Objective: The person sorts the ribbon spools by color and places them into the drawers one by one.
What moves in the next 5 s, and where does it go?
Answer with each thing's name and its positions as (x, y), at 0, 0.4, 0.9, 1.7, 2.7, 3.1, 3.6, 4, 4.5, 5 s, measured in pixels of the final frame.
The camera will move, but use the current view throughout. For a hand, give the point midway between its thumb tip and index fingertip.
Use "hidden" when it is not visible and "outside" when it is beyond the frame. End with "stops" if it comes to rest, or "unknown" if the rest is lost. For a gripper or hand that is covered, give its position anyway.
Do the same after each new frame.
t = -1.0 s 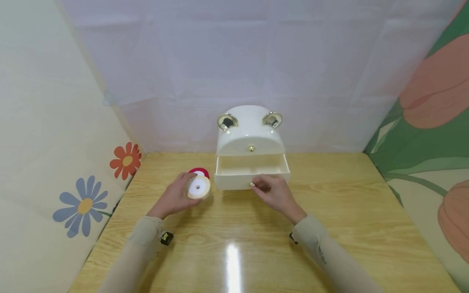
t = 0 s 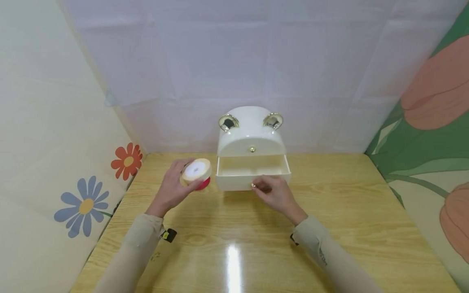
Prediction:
cream ribbon spool: (196, 171) (204, 169) (215, 166) (225, 167) (236, 170) stops
left hand: (191, 170) (199, 169) (209, 167) (216, 168) (215, 160) (212, 152) (215, 141) (219, 139) stops

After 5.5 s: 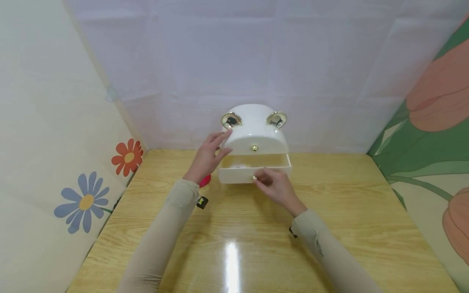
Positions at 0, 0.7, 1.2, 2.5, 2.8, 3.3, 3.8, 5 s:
right hand: (246, 180) (245, 172) (244, 168) (245, 166) (245, 166) (245, 166) (245, 166) (243, 181)

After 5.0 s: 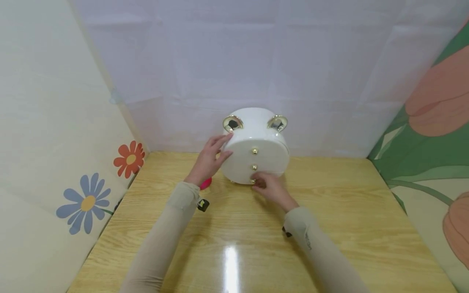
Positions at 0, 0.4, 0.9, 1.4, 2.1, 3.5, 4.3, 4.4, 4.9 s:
white curved-bottom drawer with gold knob: (254, 179) (254, 179) (253, 179) (253, 180) (254, 183) (254, 189) stops
left hand: (225, 143) (225, 143) (225, 143) (224, 142) (224, 143) (222, 143) (195, 170) (195, 172) (195, 178)
right hand: (244, 183) (243, 182) (243, 182) (244, 184) (245, 191) (244, 203) stops

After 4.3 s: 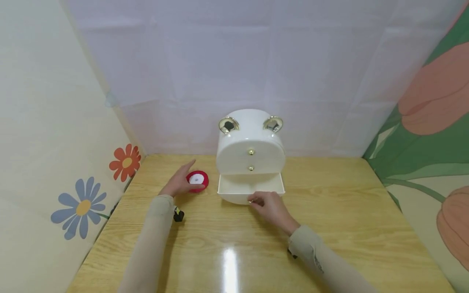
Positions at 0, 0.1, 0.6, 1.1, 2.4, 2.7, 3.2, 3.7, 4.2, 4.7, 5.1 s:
red ribbon spool: (197, 180) (197, 180) (198, 180) (196, 178) (210, 182) (215, 183) (221, 183) (223, 183) (228, 183) (230, 183) (248, 187)
left hand: (192, 172) (192, 174) (191, 180) (190, 180) (205, 183) (209, 184) (214, 183) (216, 183) (219, 183) (219, 181) (215, 178)

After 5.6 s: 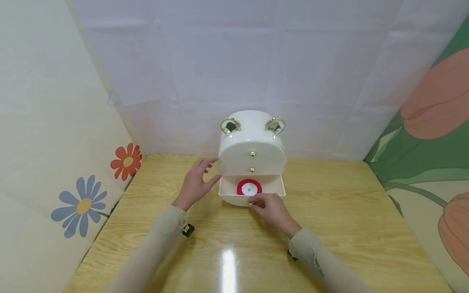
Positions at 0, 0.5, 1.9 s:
left hand: (212, 166) (218, 133) (226, 129)

